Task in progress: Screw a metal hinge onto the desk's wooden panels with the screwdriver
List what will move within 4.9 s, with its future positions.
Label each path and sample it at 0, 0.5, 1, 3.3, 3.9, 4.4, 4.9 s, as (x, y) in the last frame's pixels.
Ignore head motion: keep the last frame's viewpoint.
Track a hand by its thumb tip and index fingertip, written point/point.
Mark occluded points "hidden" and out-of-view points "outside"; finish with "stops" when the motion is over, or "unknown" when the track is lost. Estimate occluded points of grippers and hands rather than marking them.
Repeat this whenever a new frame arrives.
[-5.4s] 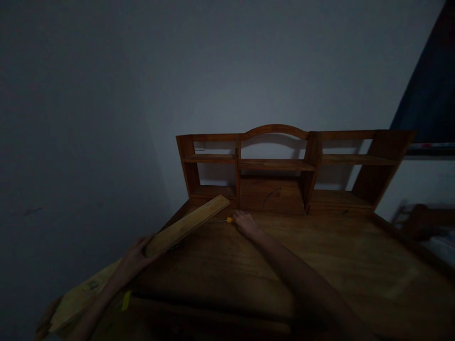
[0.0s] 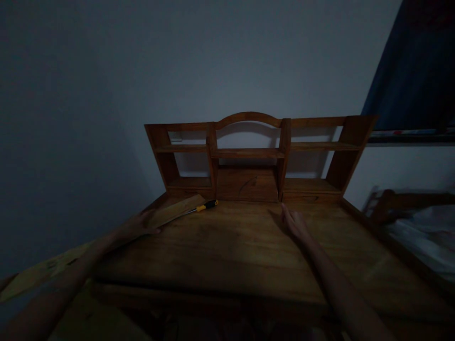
long wooden plank: hidden hidden (130, 223) (225, 229) (222, 227) (240, 223) (240, 223)
right hand: (283, 208)/(282, 222) (286, 211)/(284, 211) (306, 203)/(298, 215) unknown

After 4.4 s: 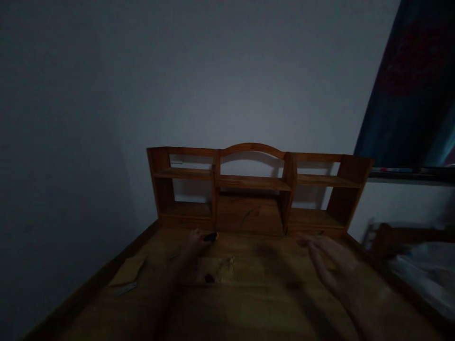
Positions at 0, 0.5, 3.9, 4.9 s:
left hand: (207, 240)/(207, 234) (210, 239)/(208, 237) (210, 246)/(209, 241) (199, 232)/(197, 235)
right hand: (304, 251)/(301, 240) (291, 255)/(285, 250) (280, 253)/(281, 268) (279, 254)/(273, 258)

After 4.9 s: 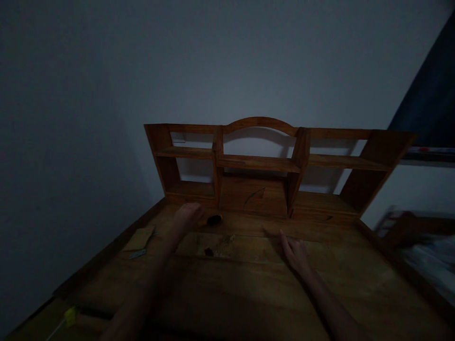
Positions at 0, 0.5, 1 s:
right hand: (281, 237)/(275, 240) (279, 238)/(272, 236) (281, 238)/(274, 230)

